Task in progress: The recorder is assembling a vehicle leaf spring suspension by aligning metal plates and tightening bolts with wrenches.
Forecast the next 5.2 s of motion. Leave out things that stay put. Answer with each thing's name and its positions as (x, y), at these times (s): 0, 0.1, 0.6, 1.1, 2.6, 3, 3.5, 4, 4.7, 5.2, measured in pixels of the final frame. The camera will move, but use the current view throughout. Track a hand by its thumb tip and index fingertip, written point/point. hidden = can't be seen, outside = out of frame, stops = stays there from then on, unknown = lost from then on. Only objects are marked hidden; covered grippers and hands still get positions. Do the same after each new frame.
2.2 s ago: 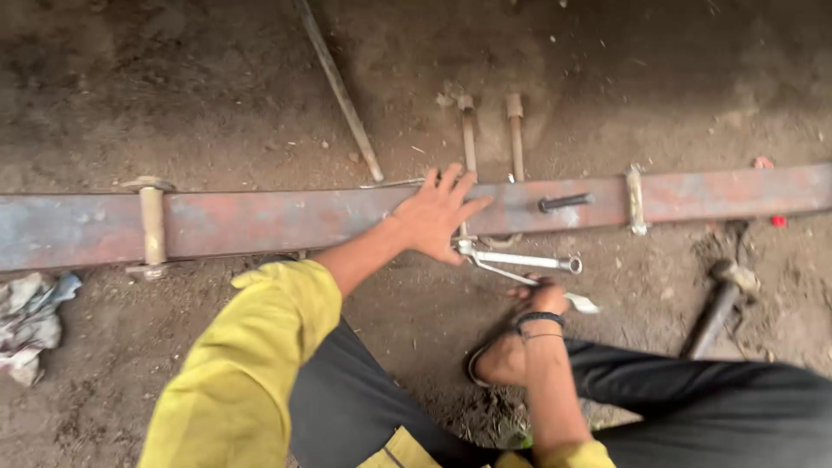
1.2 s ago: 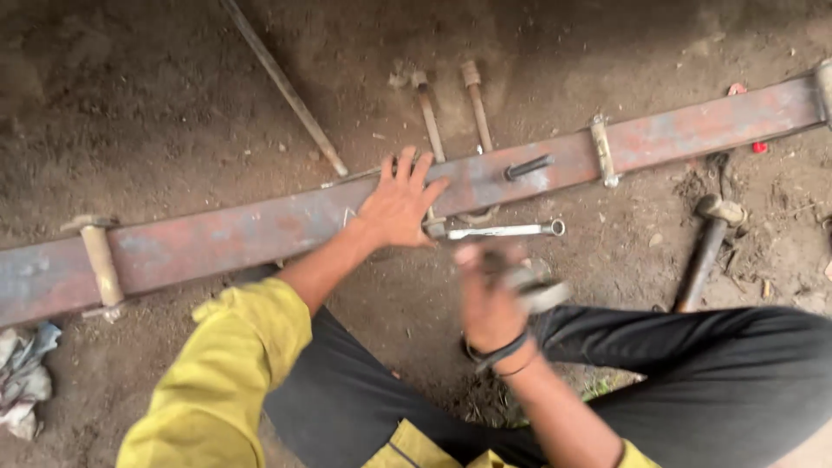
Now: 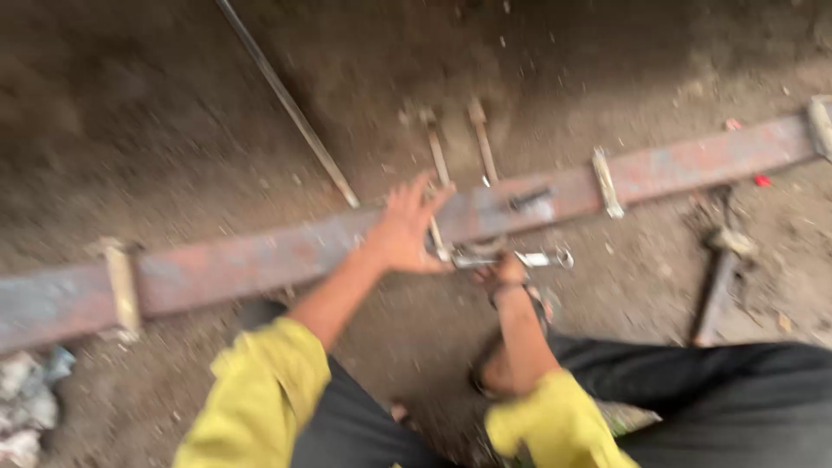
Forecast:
long offset ring spanner: (504, 264) (507, 258) (541, 251) (504, 261) (492, 241) (546, 243) (546, 226) (538, 245) (504, 259) (535, 237)
left hand: (444, 268)/(446, 178) (444, 268)/(446, 179) (434, 259)/(447, 179) (443, 264)/(454, 180) (429, 255)/(446, 179) (429, 263)/(447, 185) (434, 252)/(446, 175) (430, 247)/(436, 172) (431, 262)/(443, 181) (428, 259)/(442, 182)
right hand: (527, 246)/(512, 247) (530, 249)/(518, 252) (545, 232)/(534, 245) (537, 224)/(530, 229) (526, 224)/(525, 224) (568, 221)/(565, 226) (585, 199)/(584, 210) (537, 254)/(556, 226) (517, 273)/(527, 263) (581, 250)/(568, 228)

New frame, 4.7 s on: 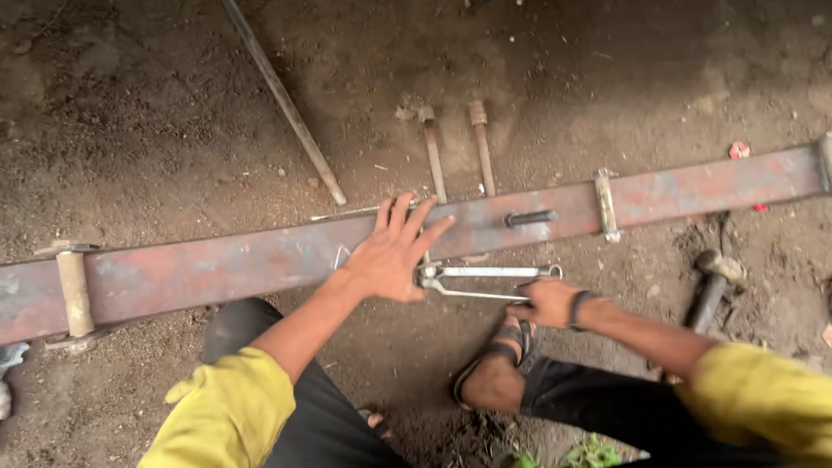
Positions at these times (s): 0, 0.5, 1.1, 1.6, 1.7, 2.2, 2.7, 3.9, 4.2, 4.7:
long offset ring spanner: (501, 296) (541, 292) (498, 300) (552, 320) (555, 312) (562, 295) (525, 280) (554, 309) (546, 301) (582, 386)
open-ended steel wrench: (359, 212) (359, 212) (359, 212) (359, 212) (359, 212) (359, 212) (359, 212) (359, 212) (359, 212) (398, 199)
left hand: (426, 300)/(450, 216) (424, 295)/(449, 217) (444, 295)/(442, 208) (435, 302)/(445, 225) (435, 300)/(444, 224) (430, 299)/(445, 221) (456, 308)/(466, 216) (433, 294)/(451, 219) (430, 293)/(445, 214) (407, 191)/(407, 184)
right hand: (513, 315)/(523, 303) (589, 316)/(577, 288) (523, 311)/(522, 298) (563, 334)/(561, 320) (573, 321)/(575, 311) (570, 302)/(574, 294) (521, 333)/(528, 310) (556, 301)/(574, 297) (549, 290)/(570, 287) (583, 394)/(595, 378)

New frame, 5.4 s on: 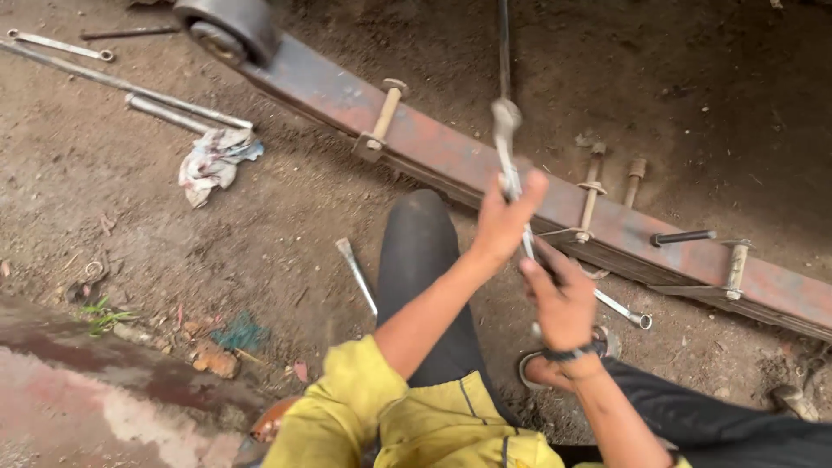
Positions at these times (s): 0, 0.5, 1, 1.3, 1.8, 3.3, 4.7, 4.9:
long offset ring spanner: (516, 202) (433, 215) (355, 269) (384, 256) (412, 235) (375, 239) (403, 227) (351, 195)
open-ended steel wrench: (536, 247) (469, 221) (436, 118) (448, 122) (409, 128) (402, 105) (396, 122) (394, 124)
left hand: (527, 180)/(522, 183) (438, 183)/(413, 143) (288, 235)/(329, 240) (331, 227)/(367, 234) (354, 203)/(389, 213) (318, 178)/(339, 191) (338, 176)/(360, 182) (342, 181)/(353, 185)
right hand: (528, 267)/(534, 245) (471, 232)/(474, 243) (446, 135)/(461, 130) (460, 136)/(477, 130) (415, 137)/(408, 125) (405, 120)/(387, 108) (402, 128)/(382, 118) (404, 132)/(386, 123)

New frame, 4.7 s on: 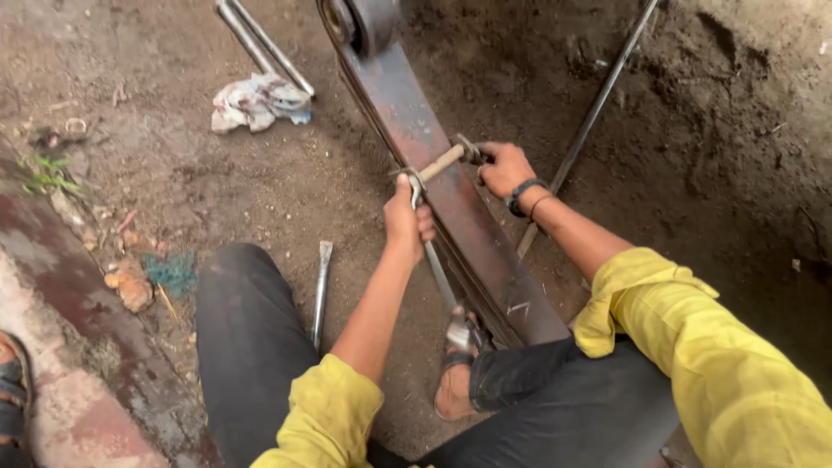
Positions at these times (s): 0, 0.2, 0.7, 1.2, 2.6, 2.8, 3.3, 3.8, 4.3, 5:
long offset ring spanner: (433, 257) (403, 200) (462, 261) (436, 251) (427, 239) (417, 221) (414, 223) (413, 224) (422, 209) (430, 215)
open-ended steel wrench: (482, 157) (480, 158) (486, 157) (502, 157) (472, 109) (471, 127) (511, 126) (467, 69) (547, 36) (484, 162)
left hand: (401, 175)/(418, 192) (404, 184)/(409, 191) (401, 171)/(423, 194) (419, 173)/(432, 192) (438, 161)/(420, 179) (425, 149)/(393, 130) (422, 143)/(414, 131) (420, 146)/(411, 137) (421, 158)/(386, 123) (409, 141)/(402, 152)
right hand: (486, 167)/(471, 146) (485, 172)/(473, 153) (486, 168)/(476, 146) (498, 167)/(496, 146) (439, 56)/(442, 51) (459, 110)/(456, 111) (534, 142)/(552, 168) outside (581, 28)/(591, 9) (497, 181)/(497, 181)

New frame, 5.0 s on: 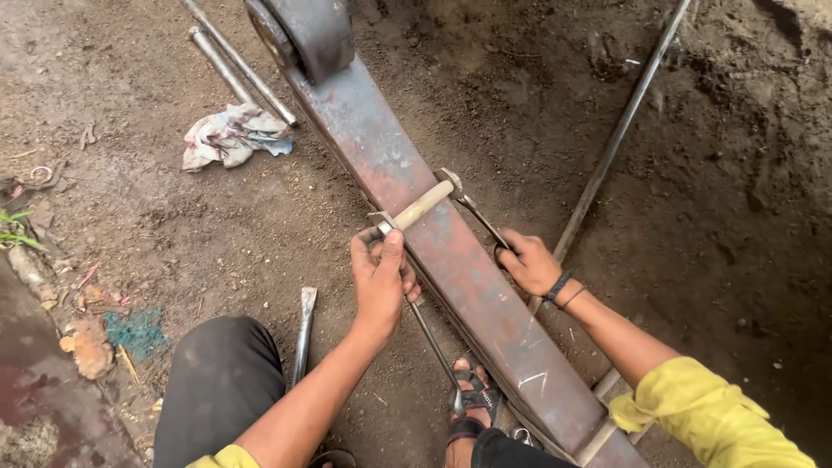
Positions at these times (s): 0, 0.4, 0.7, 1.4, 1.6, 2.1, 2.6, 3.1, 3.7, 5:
long offset ring spanner: (421, 319) (417, 318) (423, 328) (449, 331) (466, 314) (441, 317) (422, 310) (351, 288) (246, 178) (304, 170)
open-ended steel wrench: (485, 224) (481, 218) (481, 220) (489, 206) (493, 203) (483, 201) (490, 203) (469, 216) (487, 218) (496, 232)
left hand: (393, 234)/(387, 237) (385, 228)/(391, 241) (374, 237)/(402, 252) (372, 210)/(393, 243) (386, 205)/(405, 229) (411, 237)/(407, 237) outside/(455, 409) (382, 374)/(378, 346) (81, 112)/(155, 110) (182, 67)/(198, 81)
right hand: (500, 248)/(500, 245) (485, 240)/(489, 234) (471, 268)/(498, 252) (479, 257)/(510, 238) (481, 256)/(510, 238) (471, 250)/(496, 237) (474, 252)/(499, 236) (464, 258)/(494, 231) (473, 247)/(506, 248) (469, 264)/(504, 258)

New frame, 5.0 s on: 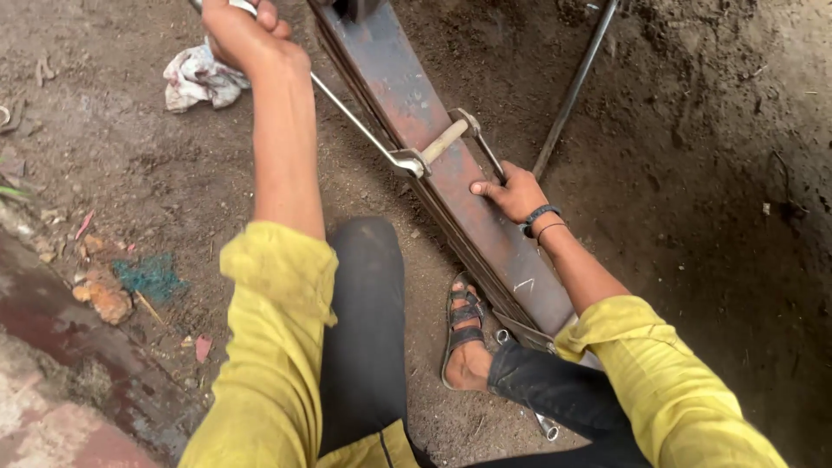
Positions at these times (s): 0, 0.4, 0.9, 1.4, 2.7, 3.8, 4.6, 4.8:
long offset ring spanner: (325, 88) (352, 83) (328, 77) (457, 257) (407, 109) (488, 219) (425, 263) (438, 245)
open-ended steel wrench: (493, 159) (491, 145) (469, 148) (462, 146) (479, 155) (467, 152) (456, 146) (472, 142)
left hand: outside outside outside (510, 338)/(499, 313) (310, 20)/(397, 75) (570, 215)/(521, 233) (499, 348)/(488, 335) (513, 330)/(482, 312)
right hand: (470, 187)/(498, 184) (472, 181)/(497, 176) (437, 197)/(471, 172) (447, 192)/(458, 179) (456, 203)/(468, 182) (448, 189)/(454, 181) (445, 196)/(454, 183) (453, 196)/(458, 181)

